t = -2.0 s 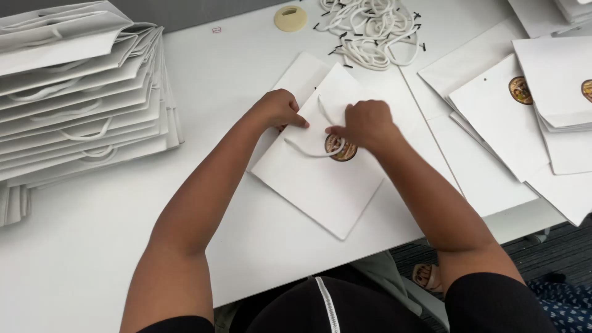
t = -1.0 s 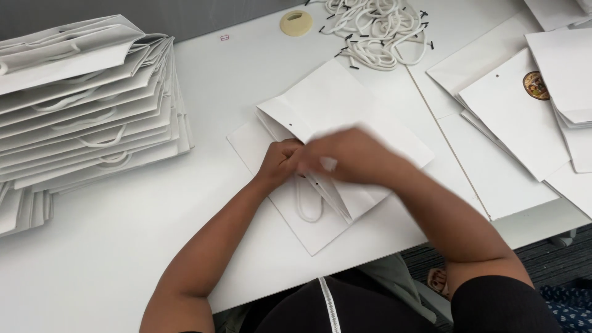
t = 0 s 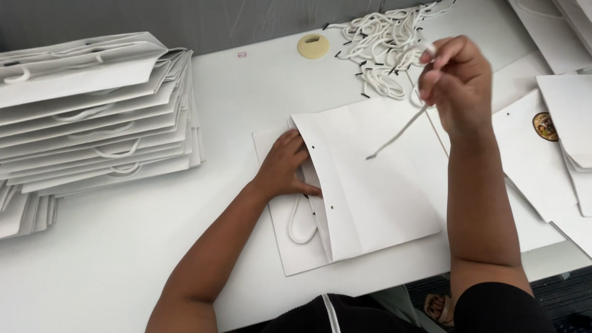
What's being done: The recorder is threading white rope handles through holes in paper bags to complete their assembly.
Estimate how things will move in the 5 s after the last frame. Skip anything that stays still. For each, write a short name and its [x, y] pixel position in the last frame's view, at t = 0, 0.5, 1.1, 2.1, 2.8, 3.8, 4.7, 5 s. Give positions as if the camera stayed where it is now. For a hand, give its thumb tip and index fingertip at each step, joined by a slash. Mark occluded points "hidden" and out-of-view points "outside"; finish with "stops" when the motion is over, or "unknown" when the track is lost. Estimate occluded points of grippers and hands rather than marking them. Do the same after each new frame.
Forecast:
white paper bag with round logo: [352, 183] [356, 182] [353, 177] [352, 177] [350, 177] [347, 170] stops
white rope handle with black tips: [414, 116] [393, 173] [390, 158] [389, 157] [377, 175] [357, 140] [356, 151] [355, 151]
left hand: [321, 194]/[318, 147] [321, 174]/[318, 143] [321, 179]/[320, 148] [322, 178]/[319, 149] [321, 176]/[315, 150] [324, 188]/[329, 176] [325, 204]/[331, 184] [325, 205]/[329, 186]
right hand: [430, 70]/[440, 68] [350, 155]/[341, 138] [328, 142]/[319, 135] [323, 144]/[325, 138] [334, 139]/[329, 129] [346, 171]/[345, 157] [338, 185]/[333, 185] [336, 188]/[332, 186]

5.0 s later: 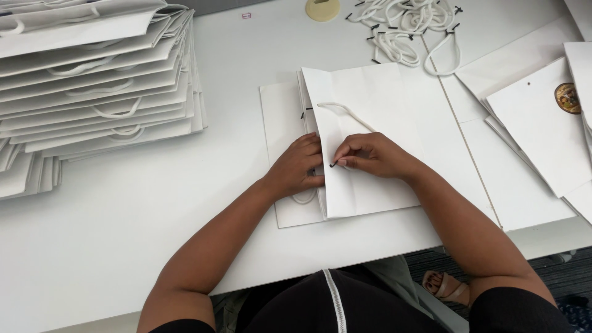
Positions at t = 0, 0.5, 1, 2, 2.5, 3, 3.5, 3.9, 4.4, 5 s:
white paper bag with round logo: [353, 144] [355, 145] [356, 144] [353, 146] [371, 128] outside [72, 12] [101, 5] stops
white paper bag with round logo: [581, 83] [581, 83] [581, 83] [581, 83] [581, 83] [581, 83] [581, 83] [581, 83] [581, 83] [573, 139]
white rope handle with black tips: [363, 124] [365, 123] [364, 122] [428, 146] [445, 91] hidden hidden hidden hidden hidden
left hand: [330, 180]/[334, 161] [329, 173]/[329, 165] [329, 170]/[328, 163] [357, 225]/[372, 175] [310, 164]/[330, 154] [318, 157]/[315, 123] [319, 177]/[322, 153] [322, 177]/[324, 149] [317, 172]/[320, 147] [316, 172]/[318, 148]
right hand: [342, 163]/[338, 161] [342, 168]/[338, 160] [346, 169]/[341, 161] [412, 97]/[399, 111] unknown

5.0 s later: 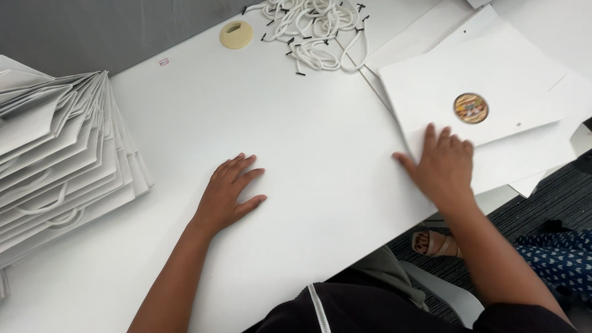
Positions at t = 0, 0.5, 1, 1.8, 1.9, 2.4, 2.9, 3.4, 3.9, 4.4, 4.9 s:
white paper bag with round logo: [476, 111] [341, 173] [288, 173] [304, 169] [305, 169] [310, 161] [306, 159] [304, 158] [297, 152] stops
white rope handle with black tips: [353, 54] [353, 54] [353, 54] [367, 50] [380, 45] [337, 71] [361, 88] [333, 101] [330, 97] [331, 97] [334, 102]
left hand: [264, 197]/[260, 172] [266, 195]/[261, 167] [260, 149]/[233, 117] [262, 136]/[246, 135] [261, 137]/[246, 136] [279, 165]/[263, 123] [272, 158]/[274, 140] [276, 161]/[275, 140] [275, 160]/[271, 141] [276, 163]/[271, 144] [274, 162]/[266, 136]
right hand: [396, 153]/[432, 124] [306, 212]/[288, 177] [232, 144]/[235, 123] [365, 69]/[371, 64] [380, 41]/[385, 41] [342, 66]/[341, 63] [322, 134]/[317, 123] [274, 122]/[271, 116] [276, 126]/[272, 122] [274, 133]/[267, 126] [286, 128]/[282, 121]

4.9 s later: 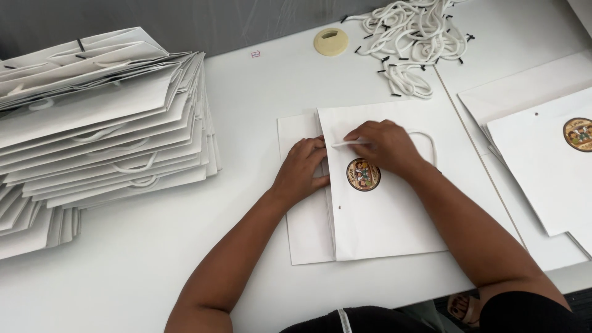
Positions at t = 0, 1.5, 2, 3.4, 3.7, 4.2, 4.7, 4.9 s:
white paper bag with round logo: [370, 182] [371, 172] [371, 172] [351, 179] [338, 202] [346, 179] [350, 182] [351, 183]
white rope handle with black tips: [412, 133] [375, 153] [369, 153] [361, 198] [328, 221] [339, 210] hidden hidden
left hand: [333, 178]/[331, 151] [335, 194]/[333, 185] [332, 201]/[328, 193] [333, 166]/[312, 165] [330, 175]/[323, 161] [339, 167]/[347, 166] [318, 187]/[323, 181] [324, 193]/[323, 180]
right hand: [352, 148]/[351, 140] [348, 197]/[348, 192] [351, 196]/[354, 187] [370, 167]/[398, 143] [363, 243]/[381, 217] [277, 275]/[282, 209] [299, 323]/[274, 286] [329, 206]/[317, 202]

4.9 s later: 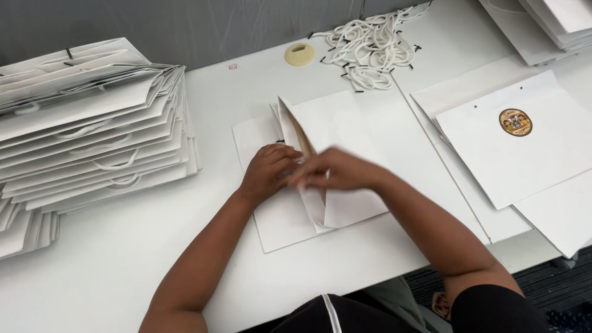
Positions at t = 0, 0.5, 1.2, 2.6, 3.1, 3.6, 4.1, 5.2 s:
white paper bag with round logo: [324, 168] [331, 163] [349, 186] [344, 186] [345, 182] [344, 182] [342, 181] [346, 178]
white rope handle with black tips: hidden [360, 86] [375, 88] [415, 116] [398, 139] [335, 138] [398, 101] [350, 148]
left hand: [300, 179]/[298, 167] [316, 163]/[307, 142] [328, 186]/[321, 154] [324, 186]/[318, 152] [324, 183]/[312, 144] [324, 184]/[315, 144] [322, 179]/[313, 150] [323, 190]/[320, 170]
right hand: [303, 186]/[292, 184] [359, 98]/[361, 90] [372, 94]/[379, 86] [395, 74]/[389, 68] [324, 140]/[319, 139] [325, 149]/[316, 132] [412, 77]/[404, 95] [357, 150]/[347, 144]

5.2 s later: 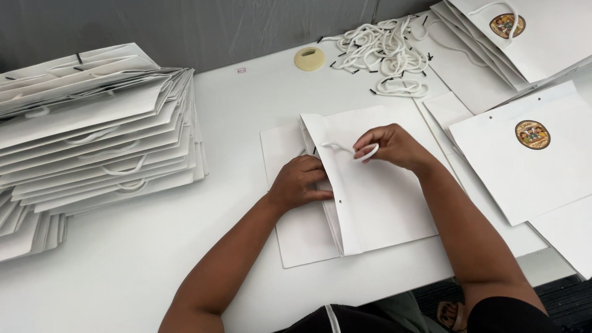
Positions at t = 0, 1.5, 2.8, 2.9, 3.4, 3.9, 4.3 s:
white paper bag with round logo: [356, 185] [349, 184] [348, 182] [347, 184] [333, 213] [322, 193] [286, 228]
white rope handle with black tips: hidden hidden [342, 196] [313, 166] [313, 201] [325, 180] [278, 207]
white rope handle with black tips: [361, 154] [340, 171] [383, 153] [379, 150] [366, 163] [368, 176] [320, 266]
left hand: [332, 197]/[330, 176] [326, 207]/[328, 198] [348, 220]/[353, 179] [364, 228]/[347, 178] [392, 270]/[357, 201] [324, 276]/[346, 218] [261, 273]/[288, 250]
right hand: [367, 156]/[358, 150] [344, 208]/[343, 200] [389, 128]/[397, 110] [389, 125]/[389, 114] [334, 142]/[350, 121] [358, 136]/[378, 131] [389, 248]/[362, 215]

